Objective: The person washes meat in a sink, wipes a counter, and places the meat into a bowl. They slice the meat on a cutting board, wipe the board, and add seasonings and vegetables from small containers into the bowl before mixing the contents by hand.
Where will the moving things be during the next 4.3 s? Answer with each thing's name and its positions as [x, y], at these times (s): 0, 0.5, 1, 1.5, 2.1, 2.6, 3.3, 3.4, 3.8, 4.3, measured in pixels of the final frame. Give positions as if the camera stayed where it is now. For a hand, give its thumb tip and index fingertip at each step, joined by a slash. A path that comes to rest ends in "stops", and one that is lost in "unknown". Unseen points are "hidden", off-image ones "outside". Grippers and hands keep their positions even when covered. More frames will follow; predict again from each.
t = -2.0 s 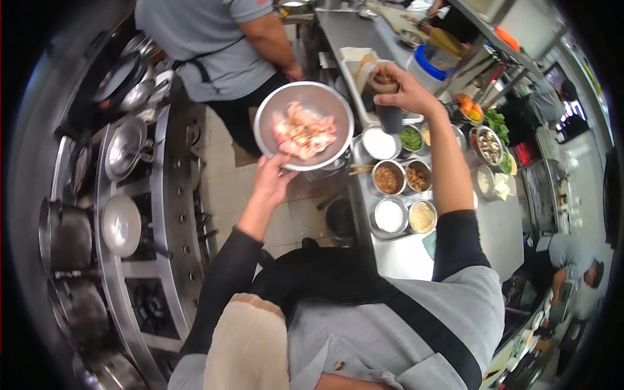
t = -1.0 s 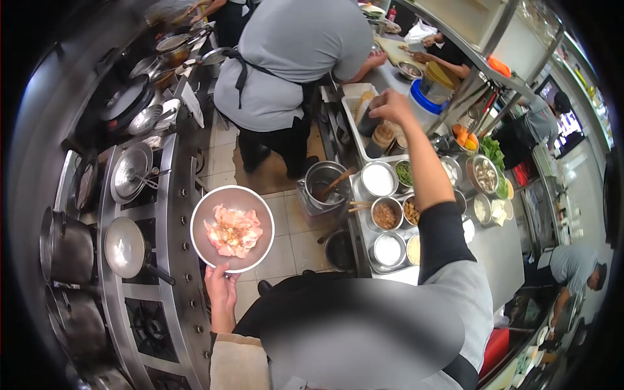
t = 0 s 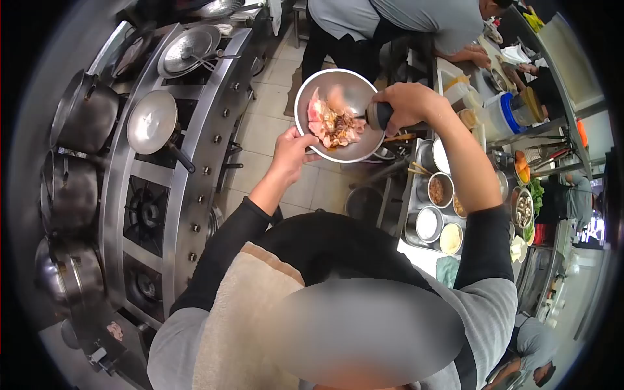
steel mixing bowl: [340, 116] [338, 119] [371, 110] [299, 144] [220, 244] [199, 280] [202, 276] [203, 275] [205, 275] [208, 278]
raw meat pieces: [333, 123] [335, 122] [369, 116] [298, 147] [212, 243] [194, 282] [201, 284] [204, 283] [209, 285] [209, 290]
dark sauce squeeze bottle: [390, 114] [406, 122] [467, 95] hidden hidden hidden hidden hidden hidden hidden
left hand: [315, 136]/[314, 130] [315, 139]/[312, 132] [338, 137]/[336, 125] [286, 176]/[282, 166] [227, 263]/[221, 259] [210, 296]/[204, 292] [212, 297]/[205, 292] [214, 294]/[207, 289] [214, 296]/[208, 290] [215, 300]/[210, 295]
right hand: [398, 128]/[381, 97] [411, 140]/[398, 110] [464, 93]/[476, 73] [457, 94]/[461, 86] [220, 235]/[203, 231] [196, 280]/[183, 275] [207, 287]/[186, 278] [203, 283]/[189, 277] [213, 291]/[190, 279] [222, 290]/[198, 291]

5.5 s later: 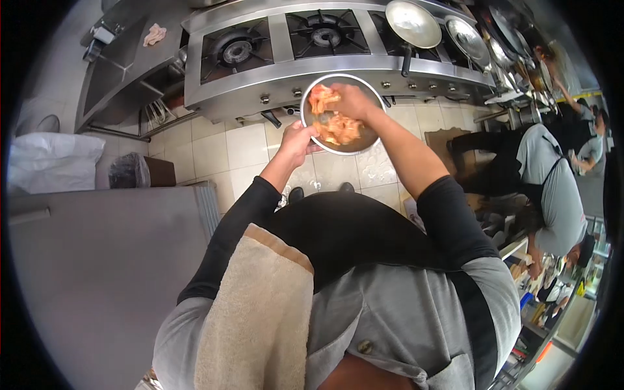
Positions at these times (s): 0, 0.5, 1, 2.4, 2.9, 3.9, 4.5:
steel mixing bowl: [343, 114] [387, 109] [428, 173] [419, 347] [419, 354] [424, 356] [425, 354]
raw meat pieces: [333, 117] [380, 106] [415, 164] [419, 346] [419, 353] [423, 355] [425, 353]
left hand: [317, 129]/[316, 120] [362, 119]/[362, 110] [403, 163]/[407, 157] [411, 339]/[415, 333] [411, 347]/[415, 341] [415, 350]/[420, 343] [417, 347]/[422, 341]
right hand: [329, 106]/[327, 90] [383, 109]/[381, 92] [418, 162]/[425, 147] [443, 383]/[440, 378] [442, 374]/[440, 368] [441, 376]/[440, 370] [442, 386]/[442, 380]

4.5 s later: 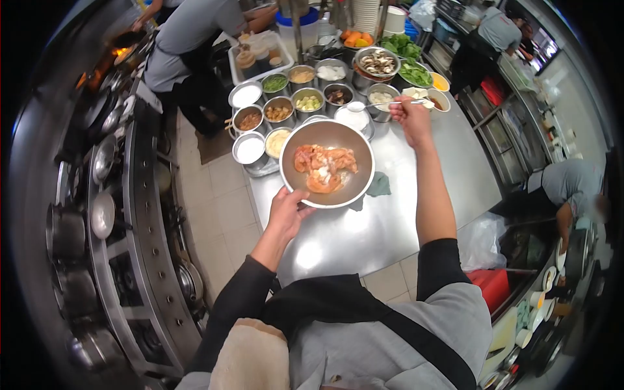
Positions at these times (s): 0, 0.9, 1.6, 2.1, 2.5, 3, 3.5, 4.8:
steel mixing bowl: [327, 164] [205, 256] [161, 297] [175, 299] [219, 275] [409, 232] [419, 200] [375, 176]
raw meat pieces: [325, 166] [211, 256] [177, 289] [191, 290] [229, 263] [402, 222] [405, 193] [367, 180]
metal spoon: [378, 104] hidden hidden hidden hidden hidden [363, 104] [363, 104]
green cloth: [376, 185] [376, 185] [376, 185] [376, 185] [376, 185] [339, 172] [309, 185] [299, 189]
left hand: [306, 190]/[302, 181] [205, 285]/[201, 277] [167, 317]/[165, 312] [180, 318]/[176, 313] [210, 301]/[208, 293] [383, 201]/[373, 193] [318, 191]/[312, 176] [300, 70]/[299, 67]
right hand: [401, 94]/[392, 98] [205, 272]/[190, 269] [161, 293]/[158, 288] [179, 308]/[167, 301] [218, 292]/[215, 270] [390, 249]/[396, 220] [407, 210]/[409, 186] [359, 182]/[365, 156]

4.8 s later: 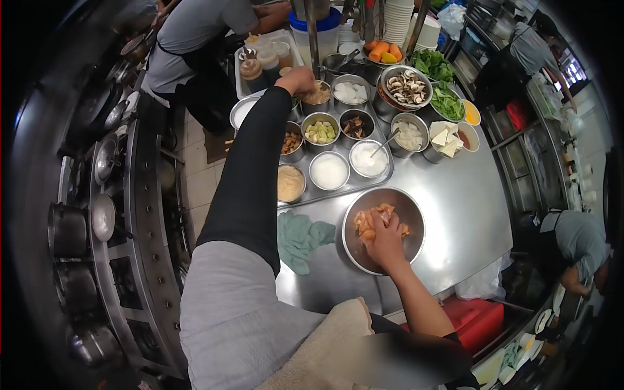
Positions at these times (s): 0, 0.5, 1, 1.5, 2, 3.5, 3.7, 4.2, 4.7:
steel mixing bowl: [383, 230] [383, 230] [383, 230] [383, 230] [405, 254] outside stops
raw meat pieces: [377, 221] [377, 221] [377, 221] [381, 233] [397, 249] outside stops
pinch of shredded ginger: [314, 94] [336, 90] [376, 229] [391, 253] hidden hidden hidden hidden hidden
left hand: [311, 89]/[310, 85] [339, 93]/[335, 91] [369, 235]/[371, 220] [373, 246]/[370, 237] [380, 271]/[383, 244] outside outside outside [506, 384]/[506, 384]
right hand: [366, 237]/[376, 208] [370, 236]/[377, 212] [388, 222]/[386, 208] [391, 229]/[391, 219] [409, 233]/[416, 232] outside outside outside outside

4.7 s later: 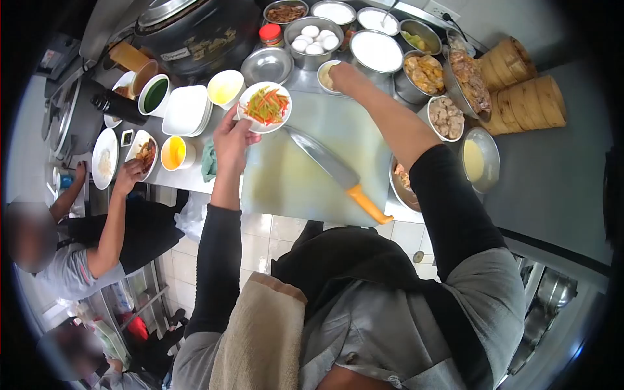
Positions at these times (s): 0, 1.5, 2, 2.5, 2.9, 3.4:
steel mixing bowl: [414, 178] [434, 187] [472, 275] [476, 306] [484, 315] [497, 313]
raw meat pieces: [403, 176] [432, 186] [470, 274] [473, 305] [483, 311] [495, 311]
small white dish of sliced peppers: [264, 106] [338, 77] [338, 77] [338, 77] hidden hidden
left hand: [250, 118]/[245, 102] [415, 182]/[419, 164] [463, 279]/[471, 261] [473, 307]/[482, 295] [487, 310]/[494, 302] [499, 310]/[505, 302]
right hand: [337, 81]/[337, 78] [432, 201]/[442, 171] [467, 287]/[478, 273] [475, 310]/[487, 304] [489, 312]/[494, 314] [498, 316]/[502, 313]

